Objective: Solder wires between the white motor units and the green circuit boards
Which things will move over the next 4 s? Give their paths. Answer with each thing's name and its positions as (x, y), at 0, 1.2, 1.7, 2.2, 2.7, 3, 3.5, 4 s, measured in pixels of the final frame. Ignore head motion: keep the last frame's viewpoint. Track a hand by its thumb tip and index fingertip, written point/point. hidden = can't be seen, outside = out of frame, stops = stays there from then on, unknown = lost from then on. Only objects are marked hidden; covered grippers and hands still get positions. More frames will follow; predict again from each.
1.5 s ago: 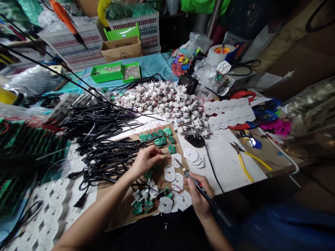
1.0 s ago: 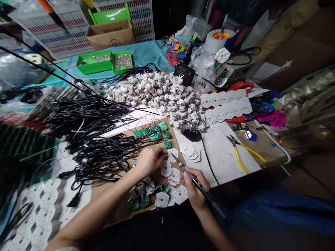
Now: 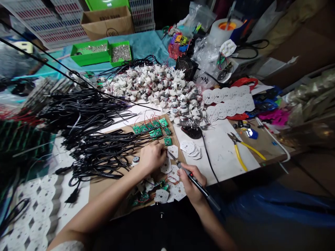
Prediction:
soldering iron: (195, 181) (197, 181) (196, 181) (191, 184) (198, 184) (204, 186) (208, 185) (191, 159)
white octagonal LED plate: (173, 152) (173, 152) (173, 152) (173, 152) (173, 152) (171, 151) (173, 154) (173, 168)
left hand: (162, 150)/(161, 151) (163, 150)/(164, 152) (164, 152)/(164, 154) (164, 152)/(164, 154) (164, 153)/(164, 155) (163, 150)/(161, 153) (165, 155)/(163, 155) (165, 162)/(166, 164)
right hand: (182, 169)/(181, 165) (185, 169)/(184, 165) (183, 169)/(182, 165) (180, 172)/(178, 168) (186, 173)/(186, 168) (192, 174)/(193, 169) (196, 172)/(198, 167) (189, 152)/(180, 147)

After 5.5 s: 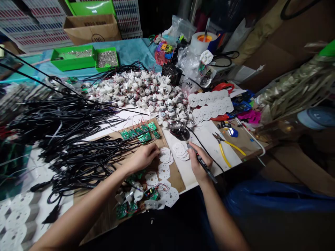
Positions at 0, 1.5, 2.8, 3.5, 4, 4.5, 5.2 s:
soldering iron: (200, 160) (198, 161) (185, 183) (184, 184) (182, 185) (185, 183) (188, 183)
left hand: (159, 151)/(157, 155) (152, 155)/(152, 159) (152, 157)/(153, 159) (153, 157)/(154, 159) (154, 156)/(154, 159) (153, 157)/(154, 159) (148, 112)/(146, 114)
right hand: (191, 149)/(189, 142) (189, 150)/(186, 143) (176, 174)/(171, 166) (175, 174)/(170, 166) (173, 175)/(168, 167) (177, 175)/(172, 167) (182, 175)/(177, 168)

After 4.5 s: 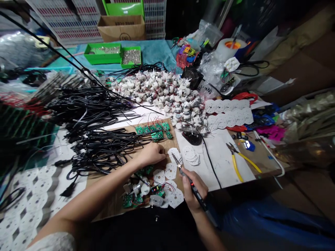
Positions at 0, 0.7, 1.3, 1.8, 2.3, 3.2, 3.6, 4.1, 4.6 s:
white motor unit: hidden hidden hidden hidden (161, 107) (133, 130) (133, 139) (134, 151) (134, 163)
left hand: (163, 155)/(162, 157) (164, 111)/(161, 113) (163, 107)/(159, 108) (157, 116)/(156, 111) (165, 109)/(160, 107) (158, 140)/(156, 138) (167, 152)/(166, 154) (162, 147)/(161, 149) (168, 153)/(168, 157)

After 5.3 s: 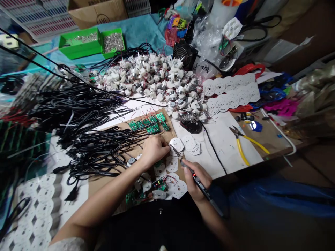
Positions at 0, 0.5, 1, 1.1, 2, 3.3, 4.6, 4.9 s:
soldering iron: (197, 180) (196, 180) (200, 180) (201, 180) (198, 180) (206, 183) (205, 181) (213, 175)
white octagonal LED plate: (176, 145) (176, 145) (176, 145) (176, 145) (176, 145) (175, 150) (175, 171) (175, 171)
left hand: (166, 146)/(166, 149) (167, 146)/(166, 149) (169, 147)/(169, 148) (167, 146)/(168, 146) (167, 145)/(167, 147) (169, 157)/(168, 158) (158, 143)/(153, 144) (161, 146)/(164, 142)
right hand: (187, 168)/(183, 160) (186, 168)/(182, 161) (190, 168)/(186, 159) (190, 168)/(186, 159) (187, 168)/(184, 159) (196, 170)/(192, 161) (194, 168)/(190, 161) (203, 160)/(199, 152)

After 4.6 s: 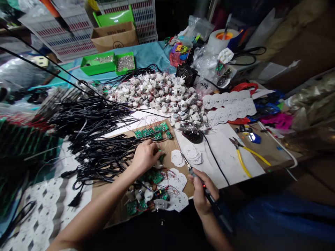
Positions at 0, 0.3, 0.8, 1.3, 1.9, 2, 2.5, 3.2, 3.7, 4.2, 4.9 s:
soldering iron: (206, 190) (214, 184) (210, 163) (213, 166) (199, 189) (197, 188) (196, 188) (201, 189) (201, 187) (197, 186) (196, 187)
left hand: (161, 151)/(156, 152) (164, 154)/(167, 151) (169, 150)/(168, 152) (169, 151)/(167, 153) (169, 154)/(165, 157) (168, 154)/(165, 157) (166, 154)/(165, 156) (168, 152)/(168, 155) stops
right hand: (196, 177)/(192, 169) (204, 168)/(200, 160) (200, 149)/(196, 144) (203, 151)/(200, 145) (188, 176)/(185, 168) (188, 176)/(184, 168) (186, 176)/(182, 168) (191, 177)/(187, 169) (192, 175)/(187, 168) (187, 174)/(184, 166) (187, 175)/(183, 167)

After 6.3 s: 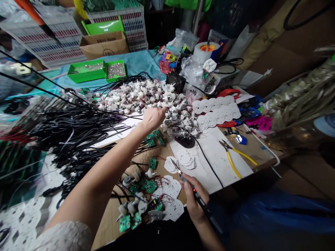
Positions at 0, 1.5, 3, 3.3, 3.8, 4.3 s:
left hand: (162, 113)/(163, 114) (162, 158)/(161, 160) stops

